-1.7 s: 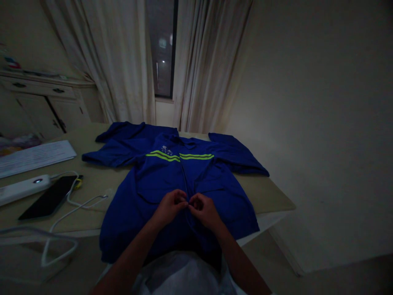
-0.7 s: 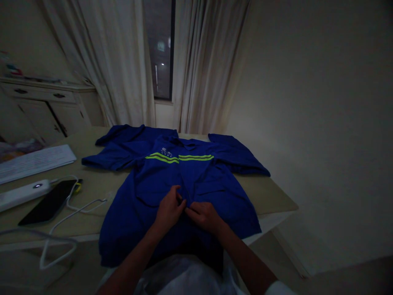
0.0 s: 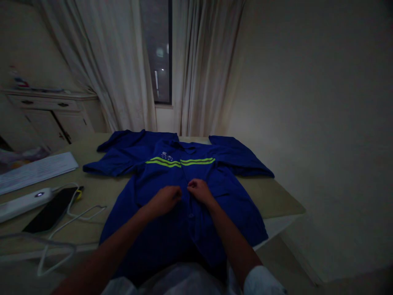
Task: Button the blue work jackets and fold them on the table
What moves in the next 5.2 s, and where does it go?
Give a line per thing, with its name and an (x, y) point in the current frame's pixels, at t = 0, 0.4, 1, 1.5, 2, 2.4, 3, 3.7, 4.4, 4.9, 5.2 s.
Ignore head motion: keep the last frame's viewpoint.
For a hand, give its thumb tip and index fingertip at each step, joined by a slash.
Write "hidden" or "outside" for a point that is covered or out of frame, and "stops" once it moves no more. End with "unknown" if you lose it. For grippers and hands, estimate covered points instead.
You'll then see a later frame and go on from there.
left hand: (180, 198)/(183, 197) (188, 193)/(187, 193) (186, 194)/(187, 192) (186, 191)/(188, 191) (187, 188)/(188, 189) (186, 187)/(186, 187) (188, 186)/(186, 186) (187, 187)/(182, 181) (189, 184)/(183, 180) stops

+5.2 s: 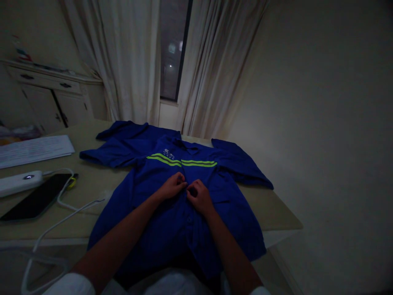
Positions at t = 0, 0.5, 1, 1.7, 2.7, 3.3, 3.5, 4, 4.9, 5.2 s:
left hand: (189, 184)/(184, 182) (188, 186)/(184, 182) (189, 183)/(182, 180) (187, 183)/(183, 181) (189, 181)/(181, 178) (186, 179)/(182, 177) (178, 178)/(180, 173) (172, 183)/(180, 175) (185, 175)/(185, 177) (186, 175)/(187, 177)
right hand: (187, 191)/(187, 190) (187, 191)/(186, 190) (188, 187)/(188, 188) (187, 190)/(186, 190) (186, 190)/(182, 190) (186, 189)/(187, 185) (186, 184)/(188, 190) (184, 184)/(185, 181) (190, 177)/(189, 173) (192, 175)/(189, 174)

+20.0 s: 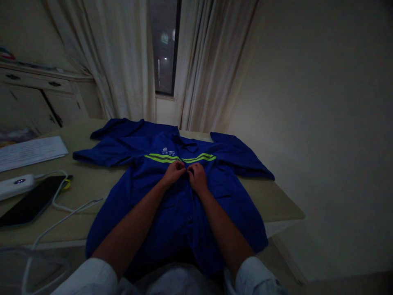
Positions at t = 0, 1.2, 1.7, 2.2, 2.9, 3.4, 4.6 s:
blue work jacket with neon stripes: (186, 188) (184, 188) (183, 188) (183, 188) (180, 186) stops
left hand: (185, 170)/(183, 166) (185, 167)/(183, 164) (184, 167)/(183, 164) (181, 166)/(181, 166) (175, 138)/(177, 135) (175, 133)/(173, 134) (176, 150)/(183, 148)
right hand: (188, 171)/(186, 170) (187, 170)/(183, 169) (185, 172)/(183, 171) (184, 170)/(185, 171) (194, 143)/(190, 140) (186, 138)/(186, 137) (190, 150)/(190, 150)

